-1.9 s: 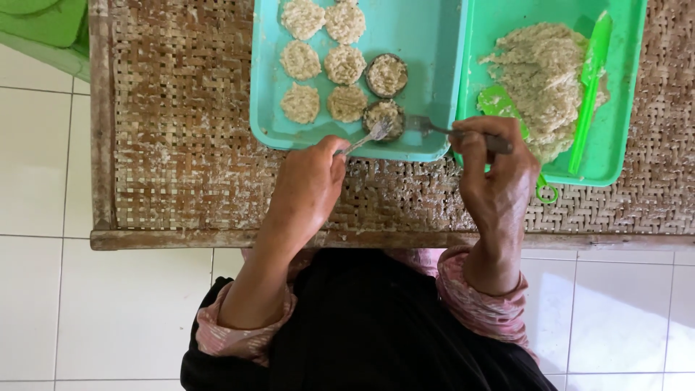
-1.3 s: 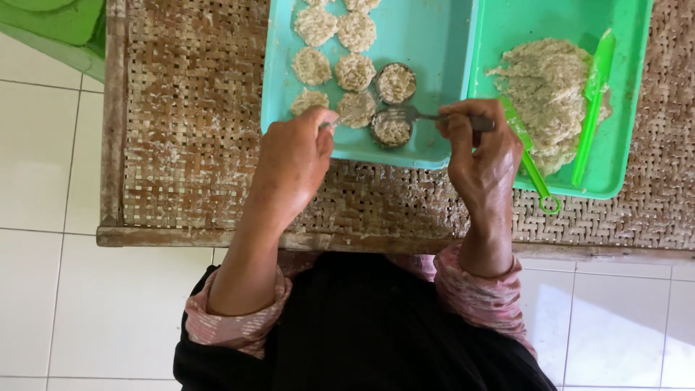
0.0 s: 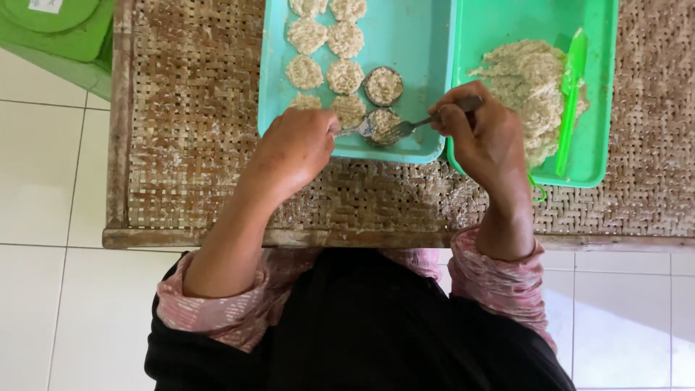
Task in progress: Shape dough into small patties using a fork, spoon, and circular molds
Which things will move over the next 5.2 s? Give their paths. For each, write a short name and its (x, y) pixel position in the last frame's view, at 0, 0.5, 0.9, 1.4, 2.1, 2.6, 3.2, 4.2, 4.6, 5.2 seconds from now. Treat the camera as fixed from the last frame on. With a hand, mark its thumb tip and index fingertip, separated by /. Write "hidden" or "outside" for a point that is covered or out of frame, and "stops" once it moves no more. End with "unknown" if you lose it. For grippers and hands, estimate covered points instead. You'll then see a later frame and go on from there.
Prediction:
dark metal fork: (430, 119) (452, 115) (459, 111) (442, 130) (449, 127) (441, 127) (446, 95) (427, 58) (450, 92) (435, 81)
small shiny silver fork: (347, 131) (343, 134) (337, 102) (355, 87) (354, 85) (359, 85) (354, 53) (354, 69) (345, 76) (358, 86)
metal ring mold: (383, 86) (383, 86) (383, 86) (383, 86) (380, 90) (384, 92) (379, 70) (385, 52) stops
left hand: (326, 140)/(331, 149) (322, 143)/(327, 140) (320, 112)/(324, 111) (334, 100)/(336, 94) (342, 98)/(343, 101) (348, 98)/(347, 104) (333, 59)/(340, 63) (330, 79)/(336, 86) (326, 82)/(335, 80) (346, 100)/(354, 94)
right hand: (446, 106)/(438, 108) (477, 108)/(470, 105) (485, 104)/(483, 105) (460, 133)/(462, 135) (479, 131)/(477, 129) (467, 128)/(460, 132) (478, 100)/(481, 102) (431, 71)/(434, 67) (474, 85)/(472, 87) (459, 87)/(453, 85)

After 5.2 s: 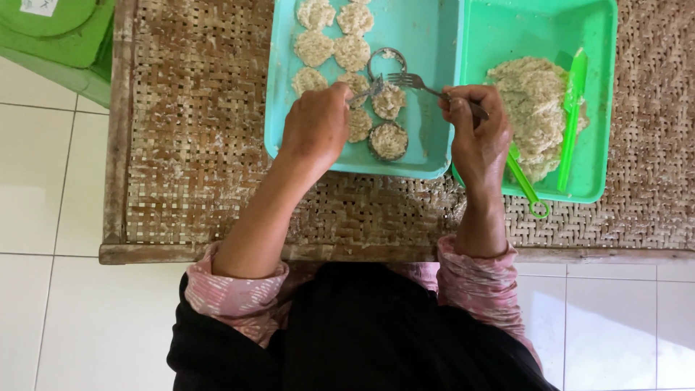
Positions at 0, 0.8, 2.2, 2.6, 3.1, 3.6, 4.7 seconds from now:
dark metal fork: (437, 93) (447, 112) (448, 98) (448, 100) (435, 98) (441, 116) (459, 155)
small shiny silver fork: (359, 96) (365, 121) (360, 97) (350, 108) (347, 101) (360, 108) (340, 167)
left hand: (348, 109)/(355, 103) (351, 131)/(358, 125) (341, 112)/(351, 103) (335, 121)/(342, 113) (334, 114)/(338, 109) (347, 123)/(355, 113) (322, 181)/(329, 168)
right hand: (460, 100)/(454, 97) (472, 119)/(466, 117) (474, 104)/(471, 103) (470, 109)/(466, 106) (455, 105)/(451, 104) (467, 117)/(462, 116) (492, 152)/(488, 152)

